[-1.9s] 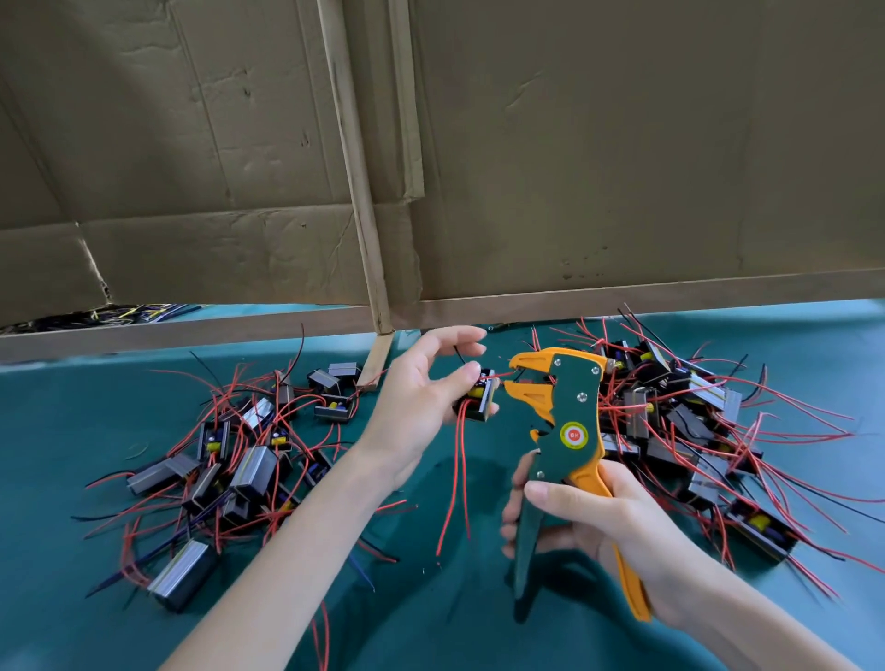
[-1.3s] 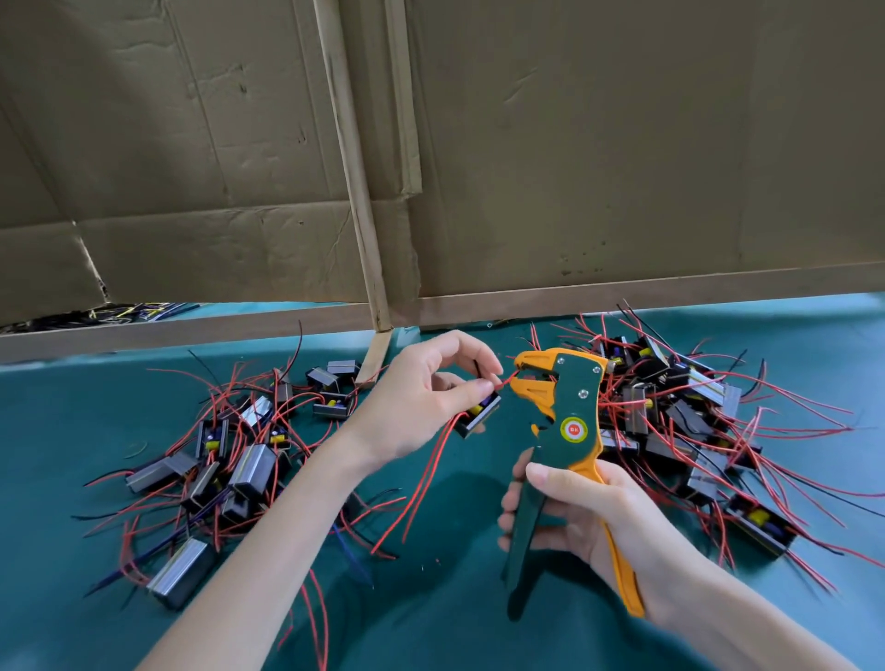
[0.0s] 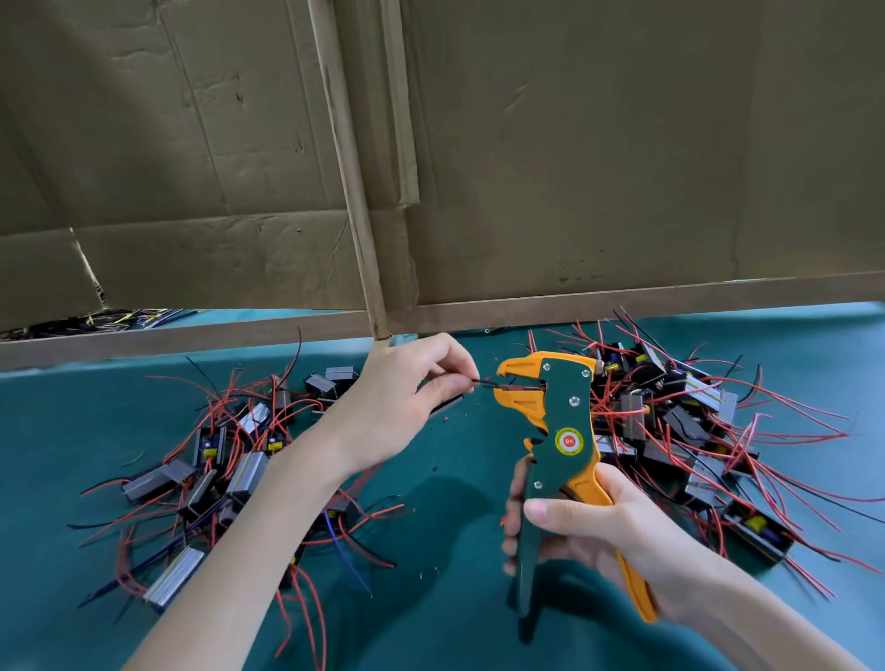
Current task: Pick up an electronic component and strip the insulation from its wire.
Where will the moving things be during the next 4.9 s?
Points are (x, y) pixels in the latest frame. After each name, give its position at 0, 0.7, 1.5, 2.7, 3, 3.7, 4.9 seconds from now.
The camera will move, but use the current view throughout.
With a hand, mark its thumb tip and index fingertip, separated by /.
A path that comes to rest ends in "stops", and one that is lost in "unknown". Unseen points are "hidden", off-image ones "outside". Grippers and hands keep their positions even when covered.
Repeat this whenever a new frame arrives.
small black component with red wires: (445, 405) (452, 412) (438, 397) (457, 431) (440, 427) (414, 331) (690, 363)
left hand: (469, 377)/(478, 384) (477, 378)/(492, 386) (488, 380)/(494, 397) (487, 398)/(494, 416) (465, 396)/(475, 408) (411, 321)/(430, 332) (323, 426)/(306, 404)
right hand: (516, 524)/(501, 496) (517, 521)/(504, 495) (520, 524)/(507, 497) (512, 505)/(534, 524) (503, 530)/(494, 513) (515, 511)/(501, 506) (531, 491)/(514, 490)

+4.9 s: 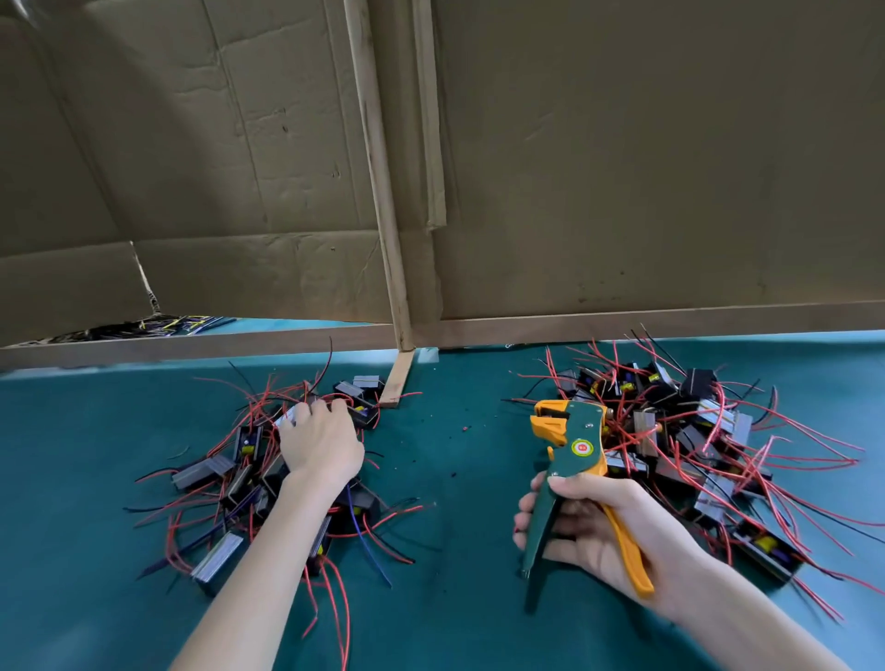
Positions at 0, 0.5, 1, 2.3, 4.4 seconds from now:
green and orange wire stripper: (579, 452) (578, 454) (578, 453) (574, 450) (556, 472)
small black component with red wires: (361, 412) (361, 412) (404, 413) (452, 461) (434, 466)
left hand: (349, 430)/(334, 409) (360, 425)/(352, 377) (385, 398)/(398, 387) (461, 422)/(475, 406) (452, 425)/(461, 413)
right hand: (542, 499)/(527, 497) (545, 497)/(524, 499) (541, 506)/(524, 499) (535, 507)/(519, 503) (527, 549)/(513, 531)

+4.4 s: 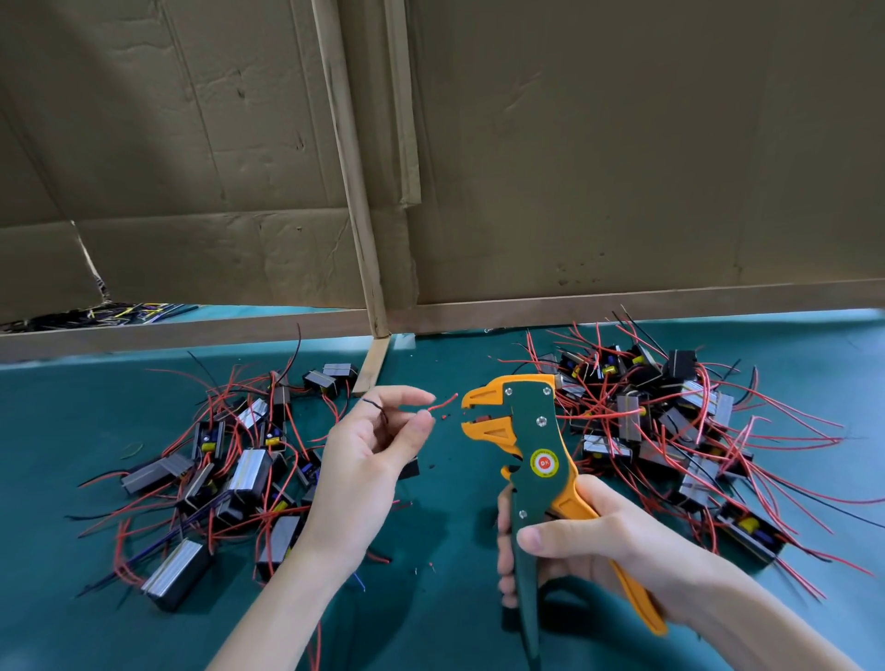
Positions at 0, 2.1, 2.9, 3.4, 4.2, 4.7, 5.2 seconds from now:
left hand: (430, 415)/(440, 402) (447, 428)/(450, 444) (417, 412)/(445, 433) (439, 424)/(452, 401) (447, 425)/(464, 419) (446, 430)/(460, 428) (443, 436)/(454, 434)
right hand: (512, 546)/(496, 526) (522, 537)/(530, 527) (511, 550)/(485, 510) (514, 541)/(491, 518) (507, 551)/(491, 535) (502, 560)/(485, 538) (497, 550)/(494, 544)

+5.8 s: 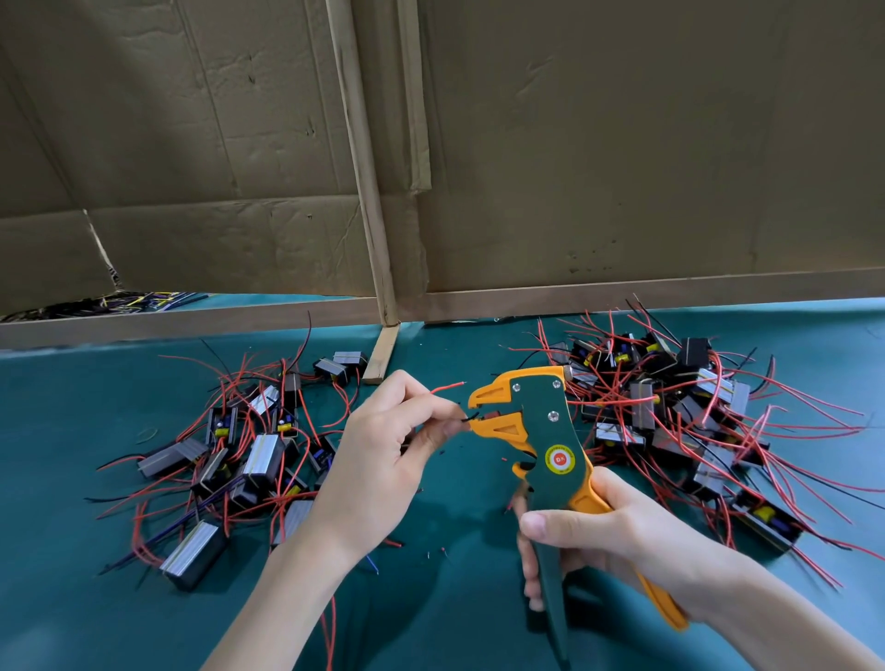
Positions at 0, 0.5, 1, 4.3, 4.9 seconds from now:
green and orange wire stripper: (556, 458) (558, 459) (554, 446) (549, 454) (579, 430)
left hand: (462, 415)/(471, 415) (456, 416)/(467, 413) (450, 411)/(462, 419) (450, 414)/(474, 432) (493, 323)/(513, 325)
right hand: (519, 532)/(518, 523) (512, 536)/(522, 532) (520, 544)/(497, 515) (504, 546)/(494, 520) (536, 492)/(516, 480)

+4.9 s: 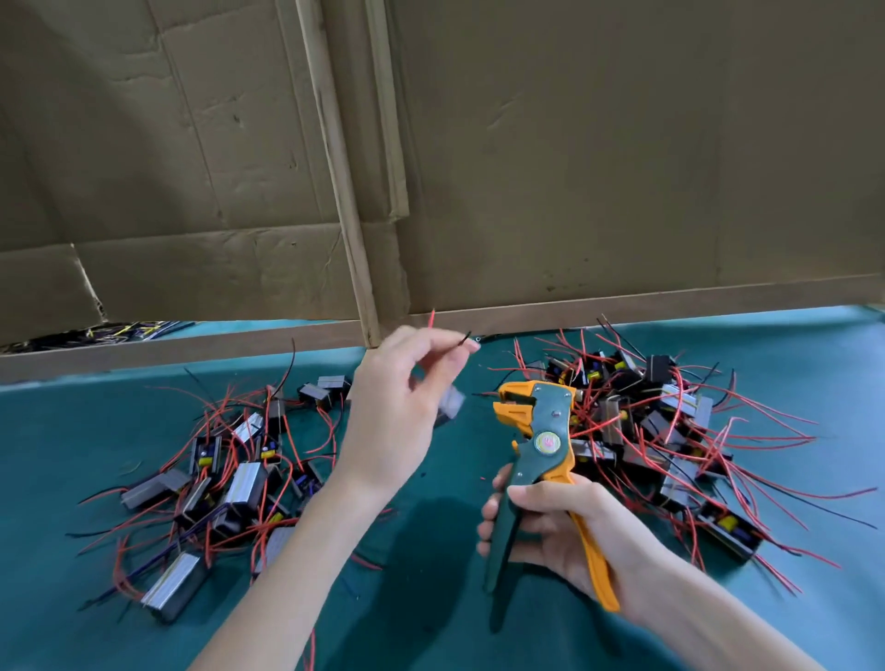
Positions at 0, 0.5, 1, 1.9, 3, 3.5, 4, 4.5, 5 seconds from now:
small black component with red wires: (448, 403) (541, 395) (620, 388) stops
small black component with red wires: (314, 396) (314, 396) (314, 396) (314, 396) (365, 372) (405, 437) (427, 457) (438, 463) (422, 420)
left hand: (461, 350)/(479, 351) (649, 331)/(659, 329) (566, 346)/(574, 263) (299, 396)/(295, 385) (358, 376)/(367, 363) (404, 382)/(424, 389) (387, 447)/(396, 459) (442, 438)/(449, 433) (428, 375)/(410, 377)

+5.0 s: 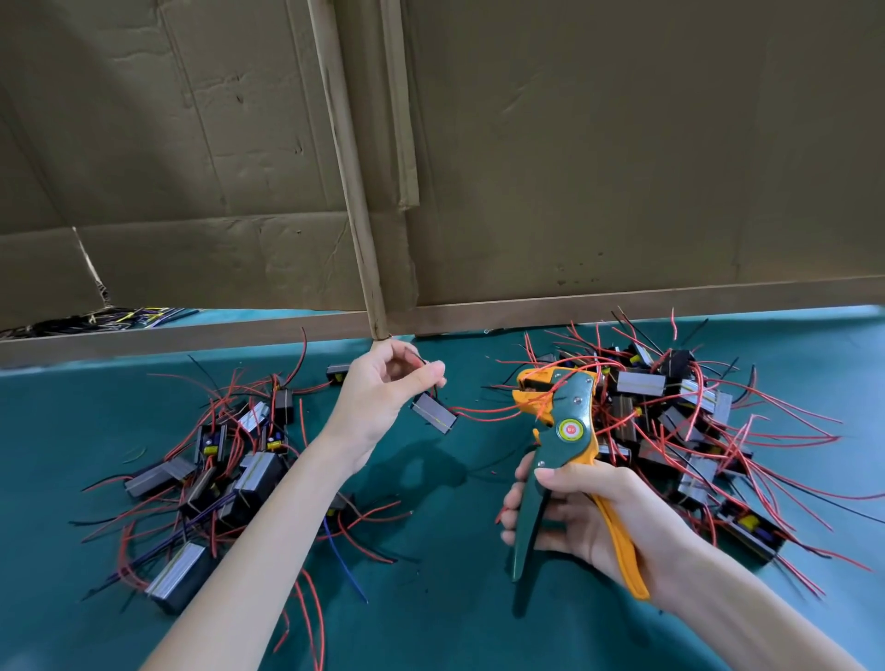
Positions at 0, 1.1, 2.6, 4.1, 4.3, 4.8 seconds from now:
green and orange wire stripper: (568, 436) (568, 434) (559, 464) (575, 434) (575, 438) (572, 447)
small black component with red wires: (434, 412) (417, 420) (400, 434) (441, 413) (442, 419) (432, 423)
left hand: (439, 367)/(421, 368) (469, 376)/(482, 381) (469, 406)/(475, 422) (491, 375)/(497, 374) (494, 382)/(497, 383) (491, 390)/(497, 390)
right hand: (532, 485)/(512, 482) (526, 496)/(504, 483) (511, 537)/(513, 525) (518, 522)/(509, 488) (515, 516)/(512, 492) (514, 524)/(519, 507)

